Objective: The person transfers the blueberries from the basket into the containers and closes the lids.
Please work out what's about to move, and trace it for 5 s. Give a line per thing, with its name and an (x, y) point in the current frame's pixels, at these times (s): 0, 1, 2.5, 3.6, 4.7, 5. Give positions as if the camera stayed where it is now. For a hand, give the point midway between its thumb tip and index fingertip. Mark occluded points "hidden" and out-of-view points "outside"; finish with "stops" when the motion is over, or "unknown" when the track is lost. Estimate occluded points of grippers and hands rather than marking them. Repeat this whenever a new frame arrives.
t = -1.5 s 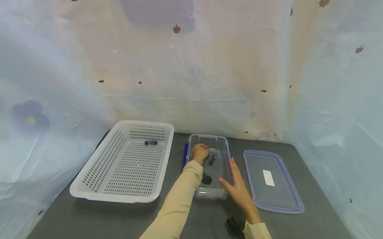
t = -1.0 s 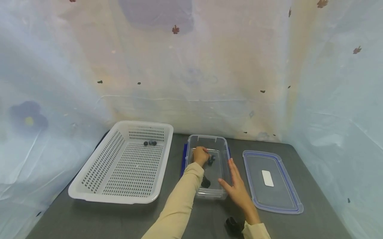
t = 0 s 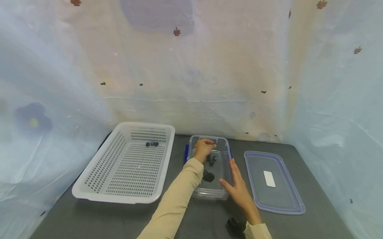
dark blueberry: (148, 144) (148, 144) (148, 144) (148, 143) (152, 131) (155, 128)
left hand: (213, 145) (198, 128) (145, 136) (145, 145) (149, 131) (152, 128)

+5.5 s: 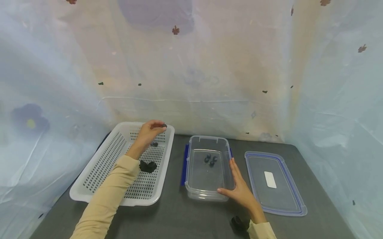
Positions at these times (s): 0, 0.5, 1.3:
dark blueberry: (165, 125) (180, 127) (208, 131)
left hand: (162, 126) (177, 128) (206, 133)

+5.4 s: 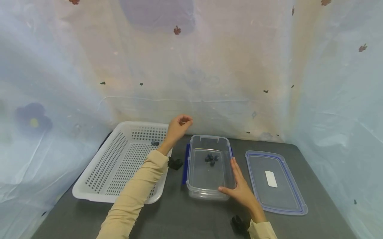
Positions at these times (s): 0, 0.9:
left hand: (190, 121) (154, 128)

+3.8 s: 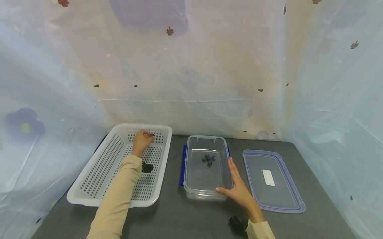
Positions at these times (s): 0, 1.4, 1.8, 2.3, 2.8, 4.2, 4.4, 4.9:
dark blueberry: (152, 135) (167, 121) (177, 122) (193, 122) (209, 129) (212, 148) (212, 151) (211, 156)
left hand: (149, 137) (164, 122) (174, 122) (191, 123) (207, 130) (211, 151) (210, 153) (210, 157)

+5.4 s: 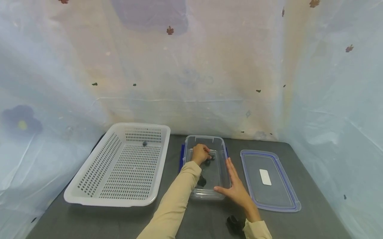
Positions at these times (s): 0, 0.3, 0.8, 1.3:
left hand: (208, 156) (209, 152) (209, 142) (206, 133)

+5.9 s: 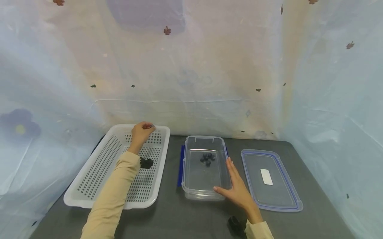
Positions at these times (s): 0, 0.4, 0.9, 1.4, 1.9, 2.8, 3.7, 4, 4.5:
dusty blue blueberry: (153, 126) (161, 125) (177, 125) (195, 128) (205, 133) (212, 147) (212, 157) (212, 158) hidden
left hand: (150, 127) (158, 124) (175, 125) (192, 128) (205, 135) (210, 148) (209, 160) (209, 160) (212, 155)

